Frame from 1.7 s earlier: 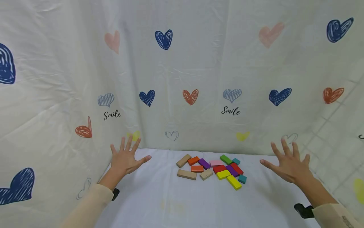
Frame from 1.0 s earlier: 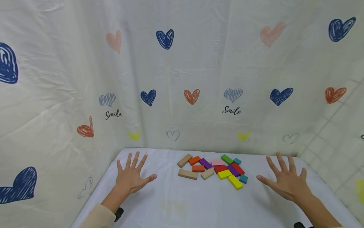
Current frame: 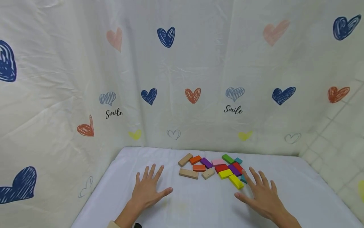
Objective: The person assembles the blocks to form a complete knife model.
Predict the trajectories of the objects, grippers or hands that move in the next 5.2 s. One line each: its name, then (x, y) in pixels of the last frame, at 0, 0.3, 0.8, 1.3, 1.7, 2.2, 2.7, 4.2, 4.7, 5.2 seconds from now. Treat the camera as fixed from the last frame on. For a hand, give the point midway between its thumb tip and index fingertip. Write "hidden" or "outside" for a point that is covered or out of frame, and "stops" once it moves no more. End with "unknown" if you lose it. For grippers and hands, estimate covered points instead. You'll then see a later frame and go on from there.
long plain wooden block: (185, 160) (185, 160) (185, 160) (185, 160) (185, 160) (186, 159) (179, 161) (176, 184) (179, 186) (179, 186)
long plain wooden block: (189, 174) (189, 174) (189, 174) (189, 174) (189, 174) (189, 174) (189, 173) (204, 189) stops
left hand: (172, 178) (177, 175) (177, 168) (178, 163) (183, 164) (185, 165) (177, 165) (173, 186) (177, 187) (178, 188)
right hand: (245, 184) (236, 181) (222, 177) (210, 177) (206, 178) (202, 177) (201, 176) (218, 191) stops

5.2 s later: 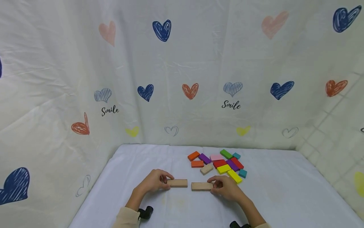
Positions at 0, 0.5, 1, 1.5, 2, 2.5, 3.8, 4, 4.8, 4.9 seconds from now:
long plain wooden block: (202, 187) (202, 186) (200, 185) (199, 186) (198, 185) (196, 182) stops
right hand: (214, 188) (214, 188) (212, 188) (211, 187) (210, 187) (209, 183) (221, 173) (233, 170) (240, 178) (241, 178)

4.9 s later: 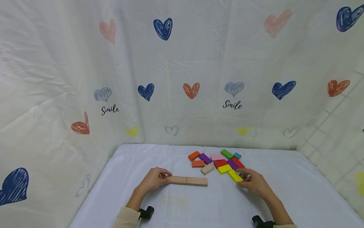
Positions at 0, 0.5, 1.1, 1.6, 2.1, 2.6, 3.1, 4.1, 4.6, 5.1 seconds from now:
yellow block: (235, 177) (235, 177) (234, 181) (229, 184) (227, 183) (218, 183) (215, 183) stops
right hand: (242, 178) (241, 179) (241, 182) (237, 186) (234, 185) (227, 185) (223, 184) (222, 184) (224, 182) (245, 171)

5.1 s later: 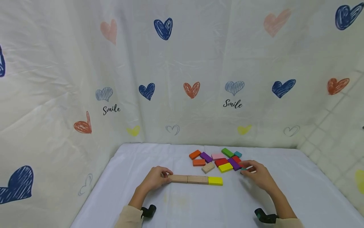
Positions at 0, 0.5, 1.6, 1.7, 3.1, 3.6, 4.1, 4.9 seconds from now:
yellow block: (225, 167) (225, 167) (226, 168) (225, 168) (230, 171) (235, 173) (238, 178) (234, 183)
right hand: (246, 169) (236, 167) (232, 168) (232, 168) (236, 173) (241, 175) (244, 180) (240, 184)

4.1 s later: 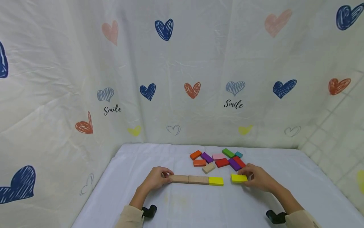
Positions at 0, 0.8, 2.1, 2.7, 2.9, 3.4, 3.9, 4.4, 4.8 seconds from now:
yellow block: (239, 179) (234, 183) (230, 182) stops
right hand: (245, 181) (241, 184) (236, 184) (242, 170) (247, 165) (246, 163) (248, 162) (249, 163) (252, 163)

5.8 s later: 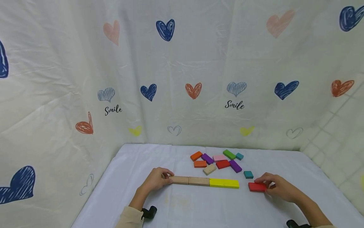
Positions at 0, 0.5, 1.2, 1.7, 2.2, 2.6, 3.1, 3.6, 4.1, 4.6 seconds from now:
red block: (257, 187) (252, 187) (247, 184) stops
right hand: (265, 187) (259, 188) (253, 186) (252, 186) (251, 186) (252, 186) (254, 168) (242, 164) (240, 166) (243, 165)

